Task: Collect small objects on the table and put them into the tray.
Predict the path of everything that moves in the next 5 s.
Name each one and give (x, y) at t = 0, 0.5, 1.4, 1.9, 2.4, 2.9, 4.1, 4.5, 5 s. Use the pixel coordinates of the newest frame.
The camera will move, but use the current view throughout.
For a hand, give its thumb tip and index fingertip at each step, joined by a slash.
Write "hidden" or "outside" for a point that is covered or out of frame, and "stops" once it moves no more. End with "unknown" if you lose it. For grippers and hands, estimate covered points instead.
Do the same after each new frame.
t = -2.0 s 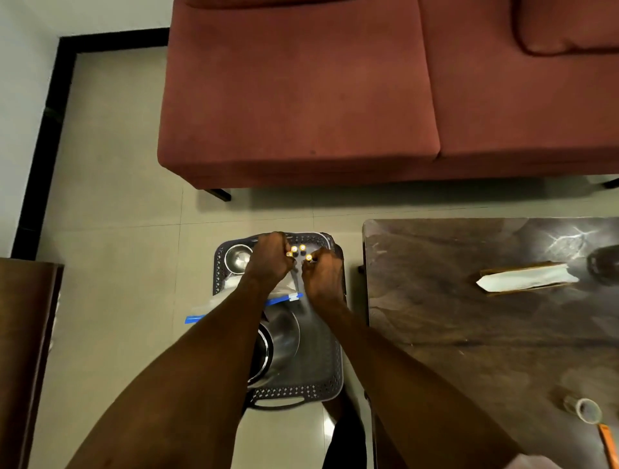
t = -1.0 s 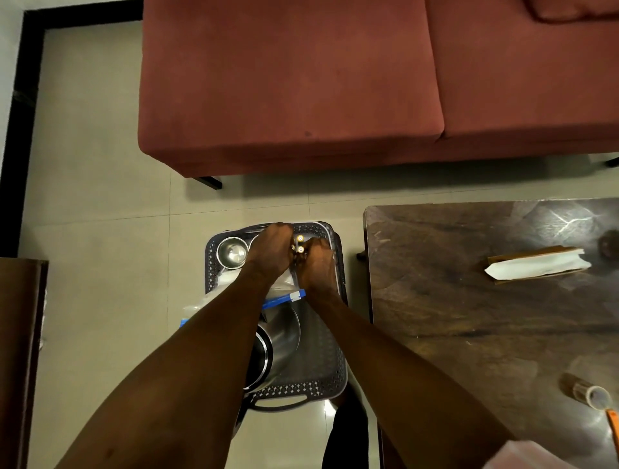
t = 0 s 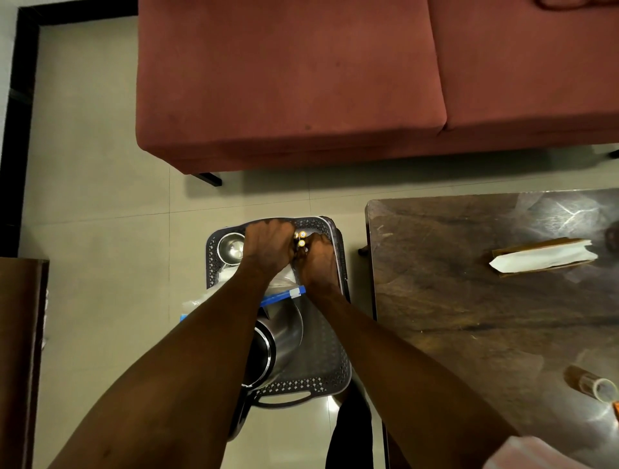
left hand: (290, 241)/(282, 236) (287, 241)/(280, 231) (280, 237)/(278, 230) (272, 236)/(272, 228) (269, 236)/(272, 230) (284, 249)/(290, 241) (296, 246)/(285, 238) stops
right hand: (296, 252)/(303, 242) (301, 250)/(306, 245) (296, 260)/(300, 259) (292, 262)/(298, 262) (290, 264)/(296, 268) (301, 269)/(299, 274) (300, 291)/(303, 288) stops

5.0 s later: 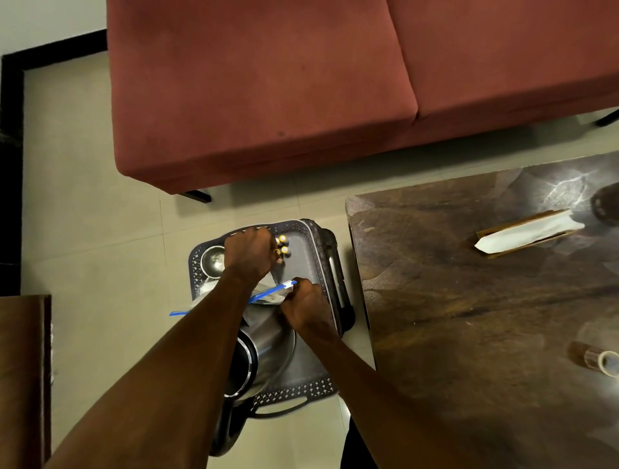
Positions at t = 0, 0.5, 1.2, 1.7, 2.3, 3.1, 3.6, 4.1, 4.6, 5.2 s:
clear bag with blue zipper: (267, 290) (265, 290) (223, 284) stops
long orange bag clip: hidden hidden outside outside outside outside outside outside (375, 312) (290, 260)
long orange bag clip: hidden hidden outside outside outside outside outside outside (431, 288) (318, 260)
left hand: (275, 251)/(266, 243) (276, 252)/(263, 243) (327, 247)/(303, 242) (515, 285)/(490, 246) outside outside outside outside (394, 319)/(389, 328) (292, 243)/(283, 248)
right hand: (283, 298)/(287, 291) (283, 299)/(287, 293) (342, 263)/(354, 244) (557, 272)/(588, 229) outside outside outside outside (448, 318)/(455, 309) (325, 267)/(321, 263)

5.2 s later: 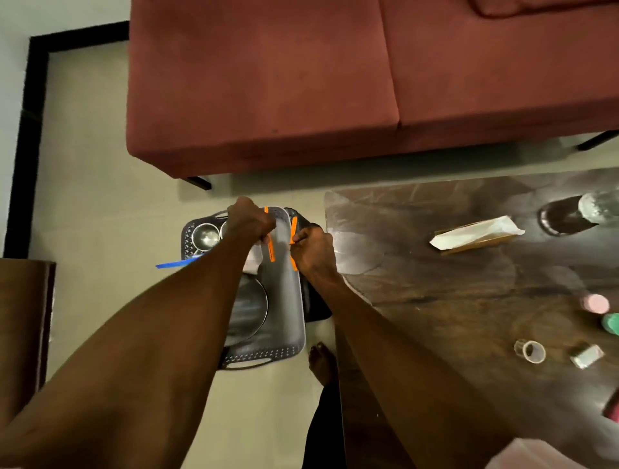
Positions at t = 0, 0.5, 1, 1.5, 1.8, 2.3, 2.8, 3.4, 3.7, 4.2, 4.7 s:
long orange bag clip: (269, 240) (276, 252) (276, 248) (276, 246) stops
long orange bag clip: (293, 242) (284, 234) (277, 229) (280, 244) stops
short pink bag clip: (613, 408) (613, 408) (613, 408) (613, 408) (613, 408) (613, 408) (613, 408) (613, 408) outside (600, 348) (383, 237)
short lime green bag clip: outside outside outside outside outside outside outside outside outside outside (423, 252)
left hand: (269, 224)/(262, 227) (274, 244)/(265, 238) (273, 236)/(265, 232) (281, 242)/(273, 241) (347, 242)/(349, 243) (520, 309)/(514, 307) (600, 352)/(609, 361) outside/(618, 372) outside outside/(605, 359) (386, 247)/(379, 257)
right hand: (295, 246)/(292, 242) (282, 243)/(284, 240) (281, 238)/(280, 233) (298, 242)/(296, 241) (364, 247)/(363, 236) (548, 305)/(549, 295) outside outside outside outside (432, 250)/(434, 256)

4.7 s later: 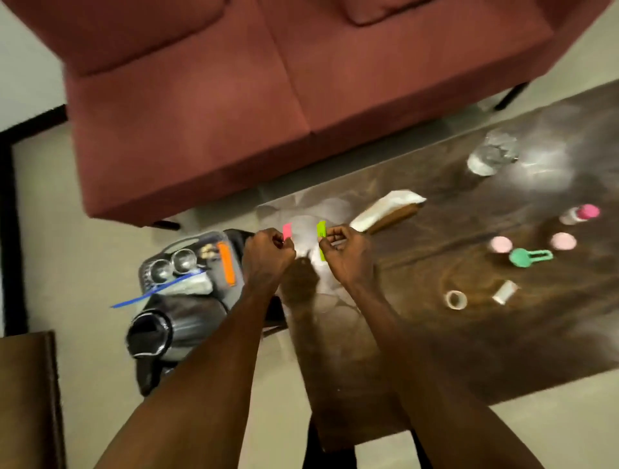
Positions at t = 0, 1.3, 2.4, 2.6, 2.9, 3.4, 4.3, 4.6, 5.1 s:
short pink bag clip: (287, 234) (218, 268) (225, 274) stops
short lime green bag clip: (322, 238) (223, 263) (227, 268) stops
small clear plastic cup: (456, 300) (456, 300) (456, 300) (456, 300) (456, 300) (455, 298) (366, 279) (256, 290) (235, 341)
small white rectangular box: (505, 292) (505, 292) (505, 292) (505, 292) (505, 292) (502, 290) (418, 264) (313, 262) (224, 306)
left hand: (287, 242)/(283, 252) (209, 265)/(200, 262) (321, 252)/(309, 252) (387, 268)/(379, 263) (461, 290)/(453, 286) (483, 313)/(454, 288) (382, 281)/(365, 272) (268, 291)/(250, 287) (241, 339)/(225, 344)
right hand: (319, 235)/(325, 239) (217, 259)/(221, 254) (326, 250)/(330, 238) (398, 257)/(401, 245) (489, 275)/(491, 271) (501, 284)/(520, 293) (411, 267)/(424, 255) (299, 270)/(308, 260) (208, 313)/(218, 294)

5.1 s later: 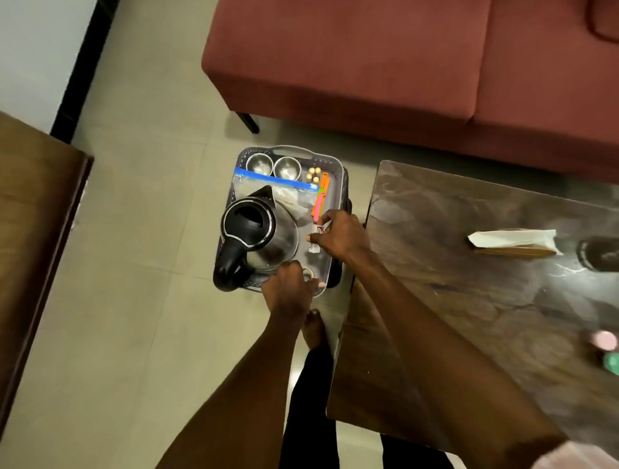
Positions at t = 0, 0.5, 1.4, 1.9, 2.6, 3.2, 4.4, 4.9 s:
small white rectangular box: (315, 238) (312, 261) stops
mint green measuring scoop: (612, 363) (612, 363) (612, 363) (612, 363) (612, 363) (606, 360) (507, 299) (336, 245)
small bottle with pale pink cap: (604, 340) (604, 340) (604, 340) (604, 340) (604, 340) (604, 340) (491, 296) (311, 269)
left hand: (319, 279)/(299, 274) (308, 278)/(299, 277) (310, 281)/(298, 275) (309, 284)/(297, 279) (425, 281)/(415, 270) (608, 358)/(595, 332) (508, 312)/(492, 291) (320, 271)/(306, 278)
right hand: (306, 236)/(320, 224) (307, 249)/(315, 232) (331, 235)/(334, 235) (392, 253)/(394, 256) (500, 298)/(503, 304) outside (522, 318)/(535, 302) (347, 255)/(343, 241)

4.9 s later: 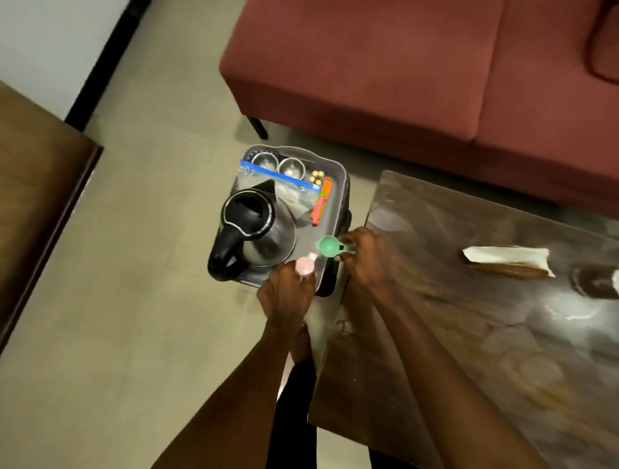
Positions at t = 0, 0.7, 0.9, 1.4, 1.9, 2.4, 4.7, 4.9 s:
mint green measuring scoop: (332, 247) (312, 241) (328, 222) (329, 187) (327, 190) (329, 196) hidden hidden
small bottle with pale pink cap: (305, 266) (298, 258) (302, 260) (312, 256) (309, 257) (310, 254) hidden hidden
left hand: (314, 268)/(299, 274) (309, 274)/(292, 275) (309, 271)/(294, 273) (319, 265)/(304, 263) (318, 272)/(303, 268) (317, 261)/(305, 261) outside outside
right hand: (341, 254)/(339, 241) (310, 240)/(318, 226) (320, 224)/(337, 218) (320, 192)/(334, 186) (320, 194)/(326, 187) (328, 199)/(339, 199) outside outside

